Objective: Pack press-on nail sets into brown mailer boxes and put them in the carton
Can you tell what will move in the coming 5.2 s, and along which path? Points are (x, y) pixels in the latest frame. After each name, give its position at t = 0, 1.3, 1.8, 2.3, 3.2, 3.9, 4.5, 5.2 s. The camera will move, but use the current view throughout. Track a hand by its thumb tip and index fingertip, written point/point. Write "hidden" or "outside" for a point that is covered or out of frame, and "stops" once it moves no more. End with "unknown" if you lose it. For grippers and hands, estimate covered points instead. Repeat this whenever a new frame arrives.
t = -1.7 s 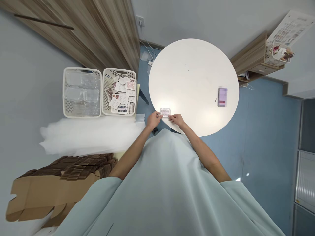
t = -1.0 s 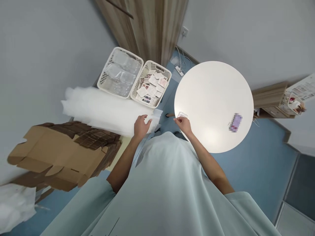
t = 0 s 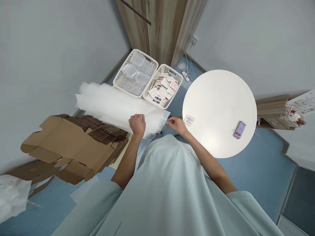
clear case of press-on nails: (189, 121) (189, 121) (189, 121) (189, 121) (189, 121) (191, 121) (203, 130) (206, 130)
white foam wrapping sheet: (123, 108) (208, 121) (207, 124) (198, 115) (203, 117) (207, 120) (208, 121) (211, 121)
left hand: (143, 117)/(145, 116) (210, 129)/(201, 120) (208, 124)/(207, 118) (194, 126)/(192, 123) (195, 122)/(193, 117) (189, 124)/(193, 118) (198, 132)/(203, 126) (200, 134)/(207, 127)
right hand: (167, 122)/(167, 122) (232, 129)/(227, 129) (218, 134)/(215, 134) (214, 124)/(212, 126) (214, 127)/(214, 131) (218, 126)/(217, 128) (216, 134)/(217, 132) (217, 137)/(215, 139)

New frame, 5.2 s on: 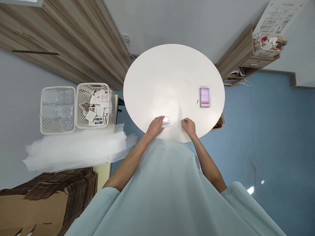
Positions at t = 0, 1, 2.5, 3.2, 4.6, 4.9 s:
white foam wrapping sheet: (168, 108) (159, 105) (162, 105) (162, 106) (160, 101) (160, 105)
left hand: (162, 128)/(166, 117) (158, 122)/(159, 123) (164, 133)/(167, 120) (165, 129)/(165, 120) (160, 119)/(164, 111) (163, 127)/(164, 119)
right hand: (182, 121)/(182, 123) (163, 124)/(164, 125) (168, 121)/(170, 121) (172, 125)/(168, 120) (167, 119)/(163, 111) (167, 127)/(164, 118)

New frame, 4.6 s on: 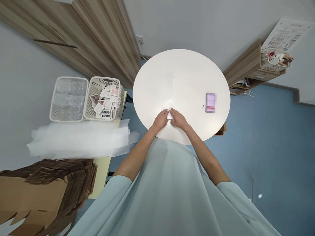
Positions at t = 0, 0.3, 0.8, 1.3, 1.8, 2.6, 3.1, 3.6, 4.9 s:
white foam wrapping sheet: (168, 101) (167, 106) (168, 107) (167, 105) (167, 109) (167, 114) (166, 110) (169, 116) (167, 116)
left hand: (166, 119)/(170, 112) (168, 126)/(169, 119) (165, 120)/(165, 120) (164, 117)/(162, 112) (165, 123)/(168, 117) (167, 123)/(165, 121) (163, 118)/(161, 114) (167, 122)/(170, 116) (164, 119)/(162, 116)
right hand: (172, 120)/(169, 111) (171, 127)/(169, 119) (173, 119)/(172, 118) (173, 115)/(173, 110) (171, 124)/(168, 117) (171, 122)/(171, 119) (172, 115)/(173, 110) (171, 124)/(168, 116) (172, 116)/(173, 113)

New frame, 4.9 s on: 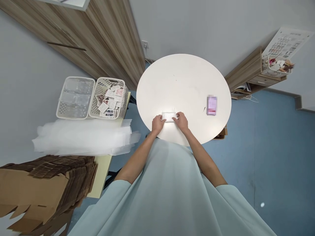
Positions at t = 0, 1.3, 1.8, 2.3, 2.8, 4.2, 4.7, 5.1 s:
white foam wrapping sheet: (169, 117) (174, 116) (166, 119) (155, 120) stops
brown cardboard mailer box: (30, 195) (30, 195) (30, 195) (30, 195) (30, 195) (22, 199) outside (61, 140)
left hand: (165, 119)/(163, 117) (173, 122)/(172, 118) (163, 123)/(163, 118) (152, 124)/(151, 118) (129, 135)/(128, 129) (44, 201)/(56, 191) outside (70, 177)/(78, 169)
right hand: (174, 117)/(175, 115) (180, 116)/(178, 117) (169, 123)/(168, 118) (160, 125)/(158, 118) (149, 130)/(149, 126) (77, 187)/(77, 182) (27, 205)/(31, 196) (95, 154)/(113, 138)

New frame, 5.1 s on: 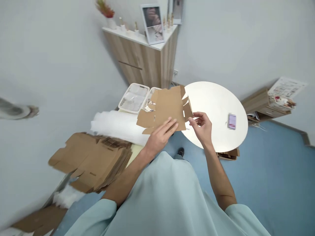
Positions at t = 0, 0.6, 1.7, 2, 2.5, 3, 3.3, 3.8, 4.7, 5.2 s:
brown cardboard mailer box: (165, 110) (212, 121) (210, 121) (211, 121) (212, 122) (214, 122) stops
left hand: (167, 132)/(180, 124) (207, 135)/(214, 134) (196, 131)/(199, 131) (197, 128)/(199, 126) (195, 125)/(194, 125) (204, 127)/(202, 126) (201, 126)/(199, 125) (201, 126)/(199, 126) (198, 127)/(198, 127) (198, 127)/(199, 127)
right hand: (189, 118)/(192, 115) (222, 131)/(221, 133) (209, 127)/(213, 120) (207, 136)/(214, 123) (207, 134)/(213, 123) (207, 136)/(212, 124) (207, 136)/(212, 124) (207, 136)/(212, 124) (210, 132)/(214, 123) (221, 134)/(220, 134)

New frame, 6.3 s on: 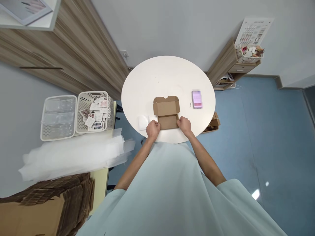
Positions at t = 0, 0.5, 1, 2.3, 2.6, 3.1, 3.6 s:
white foam wrapping sheet: (143, 123) (143, 123) (144, 122) (166, 122) stops
left hand: (158, 123)/(158, 125) (155, 122)/(153, 123) (147, 126)/(139, 126) (163, 121)/(163, 118) (164, 121)/(160, 117) (164, 121)/(163, 119) (163, 122)/(163, 121)
right hand: (179, 121)/(179, 123) (177, 120)/(180, 122) (180, 123)/(182, 125) (171, 123)/(170, 115) (173, 120)/(173, 114) (172, 121)/(171, 119) (173, 121)/(170, 121)

